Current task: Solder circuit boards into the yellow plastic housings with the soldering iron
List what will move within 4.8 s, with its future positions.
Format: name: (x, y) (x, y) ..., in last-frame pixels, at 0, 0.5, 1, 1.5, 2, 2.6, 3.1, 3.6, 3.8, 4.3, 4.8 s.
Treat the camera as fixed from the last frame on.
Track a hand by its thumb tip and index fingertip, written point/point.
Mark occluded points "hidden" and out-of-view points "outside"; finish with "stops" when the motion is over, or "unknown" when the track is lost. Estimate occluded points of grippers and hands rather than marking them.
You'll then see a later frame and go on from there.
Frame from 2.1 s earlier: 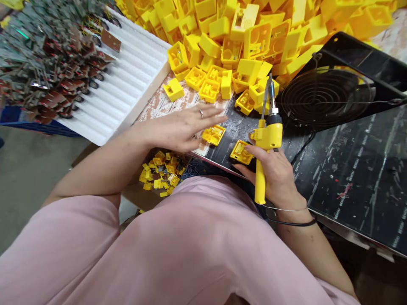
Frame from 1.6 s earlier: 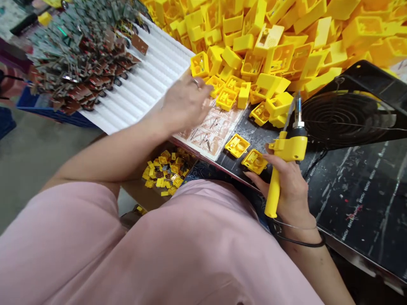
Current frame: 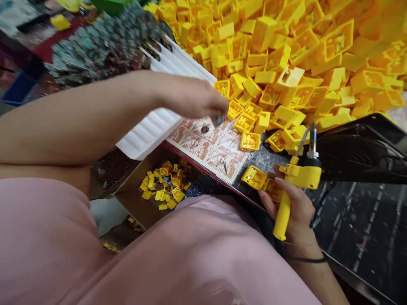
yellow soldering iron: (298, 180) (275, 177) (293, 200) (319, 233) (288, 225) (288, 225) (300, 223) (313, 221) (310, 219) (294, 220) (312, 217)
small green circuit board: (218, 119) (229, 155) hidden hidden hidden hidden hidden (223, 174) (219, 170) hidden hidden
left hand: (212, 116)/(213, 123) (227, 147)/(226, 141) (238, 152)/(237, 151) (236, 177)/(232, 179) (232, 175)/(229, 177) (231, 174)/(229, 177) (232, 174)/(230, 176) (235, 180)/(234, 170) (232, 172)/(227, 174) (238, 171)/(235, 173) (239, 172)/(234, 173)
right hand: (258, 188)/(273, 176) (250, 189)/(255, 179) unknown

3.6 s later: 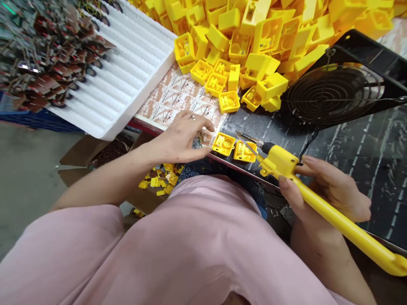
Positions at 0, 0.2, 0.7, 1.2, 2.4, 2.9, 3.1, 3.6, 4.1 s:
yellow soldering iron: (284, 167) (281, 165) (266, 169) (282, 162) (263, 168) (286, 163) (298, 160) (293, 144) (272, 140)
left hand: (210, 145)/(211, 137) (206, 138)/(204, 142) (214, 136)/(213, 141) (215, 138)/(213, 141) (217, 138)/(214, 140) (216, 138)/(213, 141) (217, 138)/(213, 141) (218, 151)/(230, 132) (130, 55)/(123, 35)
right hand: (275, 173)/(312, 159) (275, 170)/(311, 154) (257, 175)/(270, 181) (275, 174)/(276, 172) (257, 175)/(265, 181) unknown

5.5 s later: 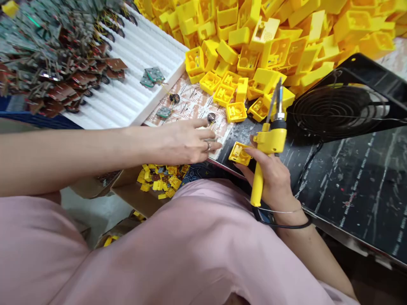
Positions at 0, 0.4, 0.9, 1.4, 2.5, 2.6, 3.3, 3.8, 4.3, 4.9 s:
yellow soldering iron: (268, 147) (270, 147) (274, 146) (286, 149) (356, 197) (365, 204) (284, 182) (302, 183) (299, 187) (294, 191)
yellow plastic housing: (240, 153) (243, 154) (244, 151) (255, 155) (246, 155) stops
right hand: (240, 162)/(244, 149) (241, 163)/(245, 150) (242, 159)/(249, 146) (251, 163)/(261, 147) unknown

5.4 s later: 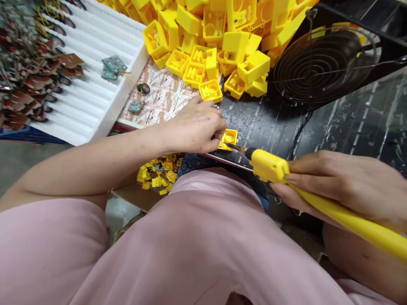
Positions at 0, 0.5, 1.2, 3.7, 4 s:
yellow soldering iron: (273, 169) (322, 147) (286, 106) (276, 140) (278, 140)
left hand: (215, 137)/(212, 140) (215, 134)/(214, 135) (203, 102)/(204, 100) (206, 120)/(207, 122) (208, 118)/(210, 121)
right hand: (285, 187)/(284, 185) (266, 170)/(263, 157) (242, 145)/(247, 125) (272, 152)/(290, 122) (274, 150)/(299, 120)

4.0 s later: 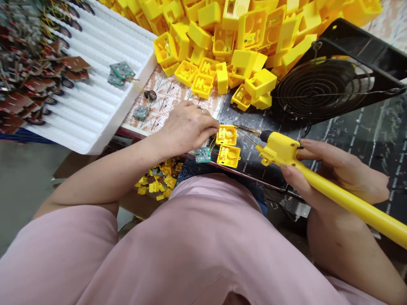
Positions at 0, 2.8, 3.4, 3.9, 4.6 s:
yellow soldering iron: (284, 153) hidden (268, 130) (262, 123) (278, 126)
yellow plastic housing: (202, 85) (209, 103) (221, 147) (235, 141) (239, 144)
yellow plastic housing: (186, 73) (190, 86) (208, 125) (192, 135) (206, 142)
left hand: (214, 128)/(214, 130) (206, 113)/(207, 92) (208, 133)/(212, 111) (195, 144)/(204, 119) (143, 97)/(145, 95)

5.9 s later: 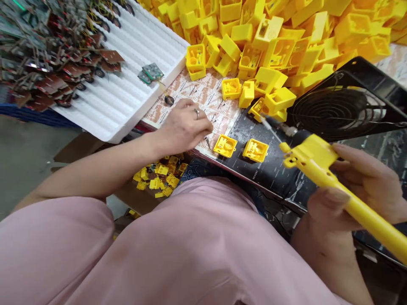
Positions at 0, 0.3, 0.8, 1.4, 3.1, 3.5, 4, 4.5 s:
yellow soldering iron: hidden (314, 172) (295, 170) (261, 177) (284, 170) (262, 169) hidden hidden
left hand: (209, 123)/(207, 129) (212, 135)/(211, 140) (214, 140)/(212, 142) (219, 139)/(210, 142) (216, 137)/(213, 138) (214, 138)/(211, 137) (214, 139)/(210, 141) (227, 149)/(236, 130)

